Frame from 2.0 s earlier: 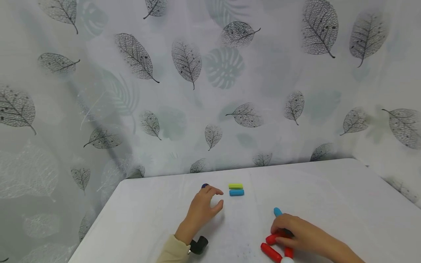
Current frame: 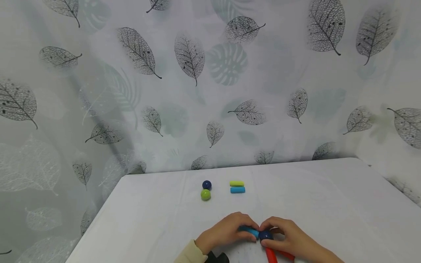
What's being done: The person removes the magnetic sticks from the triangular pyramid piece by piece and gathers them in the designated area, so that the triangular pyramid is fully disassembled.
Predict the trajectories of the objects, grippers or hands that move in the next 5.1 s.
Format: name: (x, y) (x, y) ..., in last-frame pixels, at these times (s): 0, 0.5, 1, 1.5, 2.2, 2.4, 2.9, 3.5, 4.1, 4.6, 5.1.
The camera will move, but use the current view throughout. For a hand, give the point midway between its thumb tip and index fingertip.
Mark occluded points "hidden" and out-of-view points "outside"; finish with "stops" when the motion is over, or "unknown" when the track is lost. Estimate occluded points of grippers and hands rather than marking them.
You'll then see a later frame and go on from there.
light blue magnetic stick: (249, 232) (244, 221) (240, 205) (238, 200) stops
dark blue ball: (266, 236) (266, 236) (267, 237) (267, 237) (267, 237) (267, 238) (264, 240) (260, 239) (257, 236) stops
red magnetic stick: (271, 255) (271, 254) (271, 254) (271, 254) (271, 253) (271, 253) (272, 253) (275, 251) (272, 250) (272, 245) (272, 238)
red magnetic stick: (286, 255) (287, 255) (288, 255) (288, 256) (287, 254) (287, 254) (279, 244) (276, 237) (274, 235) (276, 234) hidden
left hand: (260, 235) (252, 221) (245, 206) (242, 200) (242, 201) (242, 203) (248, 212) (260, 227) (265, 239) (261, 237) (262, 237)
right hand: (263, 236) (264, 236) (264, 237) (264, 237) (267, 234) (273, 239) (276, 246) (269, 241) (267, 238) (267, 238) (265, 242)

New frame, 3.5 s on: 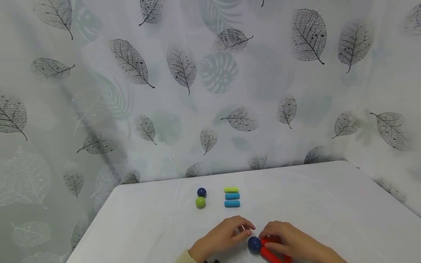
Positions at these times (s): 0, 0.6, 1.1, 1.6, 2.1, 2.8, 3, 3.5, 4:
dark blue ball: (255, 244) (252, 241) (250, 240) (249, 239) (248, 240) (237, 233) (231, 229) (211, 216) (202, 213)
red magnetic stick: (270, 255) (267, 254) (267, 249) (266, 242) stops
left hand: (254, 231) (259, 243) (256, 241) (256, 241) (255, 241) (244, 234) (237, 229) (217, 217) (207, 213)

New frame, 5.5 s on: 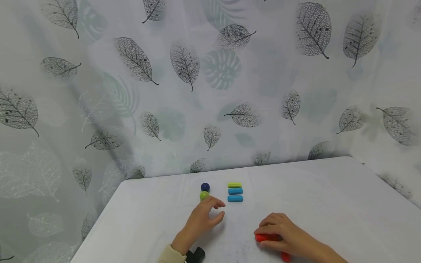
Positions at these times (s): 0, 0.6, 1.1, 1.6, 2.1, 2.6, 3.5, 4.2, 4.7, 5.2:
red magnetic stick: (265, 237) (263, 239) (263, 239) (258, 234) (242, 215) (235, 208) stops
red magnetic stick: hidden hidden hidden hidden (271, 236) (271, 237) (271, 236) (267, 241) (260, 241) (260, 239)
white ball: hidden hidden hidden hidden hidden hidden (286, 228) (280, 229) (272, 232) (273, 233)
left hand: (226, 210) (251, 231) (260, 241) (254, 234) (242, 217) (234, 209) (235, 209) (246, 221) (267, 242) (267, 241)
right hand: (259, 240) (260, 241) (261, 244) (264, 241) (266, 241) (266, 241) (277, 232) (276, 234) (269, 234) (269, 235)

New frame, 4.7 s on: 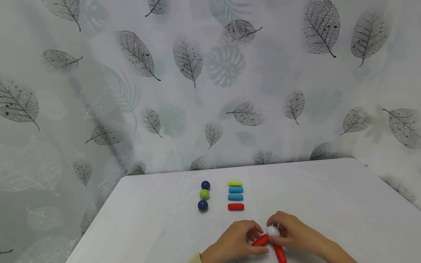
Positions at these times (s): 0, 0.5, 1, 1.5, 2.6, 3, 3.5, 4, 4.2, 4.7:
red magnetic stick: (261, 241) (260, 239) (257, 242) (244, 224) (237, 216) stops
red magnetic stick: (280, 254) (282, 254) (285, 254) (285, 255) (286, 255) (287, 254) (282, 245) (274, 240) stops
white ball: (273, 232) (273, 233) (274, 233) (274, 232) (273, 233) (272, 233) (266, 235) (260, 238) stops
left hand: (267, 242) (267, 241) (264, 242) (250, 227) (239, 218) (241, 218) (251, 223) (263, 237) stops

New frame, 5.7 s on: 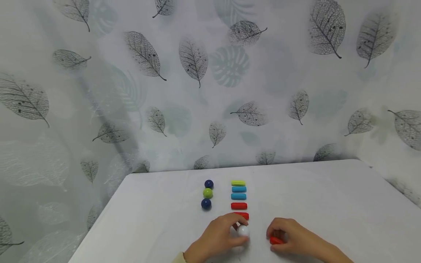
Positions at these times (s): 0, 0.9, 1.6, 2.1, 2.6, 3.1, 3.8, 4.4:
red magnetic stick: (277, 241) (278, 242) (280, 243) (278, 244) (266, 244) (261, 247) (259, 249) (243, 232)
white ball: (243, 232) (208, 215) (205, 216) stops
left hand: (250, 234) (214, 216) (211, 217) (214, 213) (228, 222) (251, 243) (255, 250) (241, 234)
right hand: (270, 243) (272, 244) (280, 243) (280, 246) (268, 248) (263, 252) (260, 251) (262, 248)

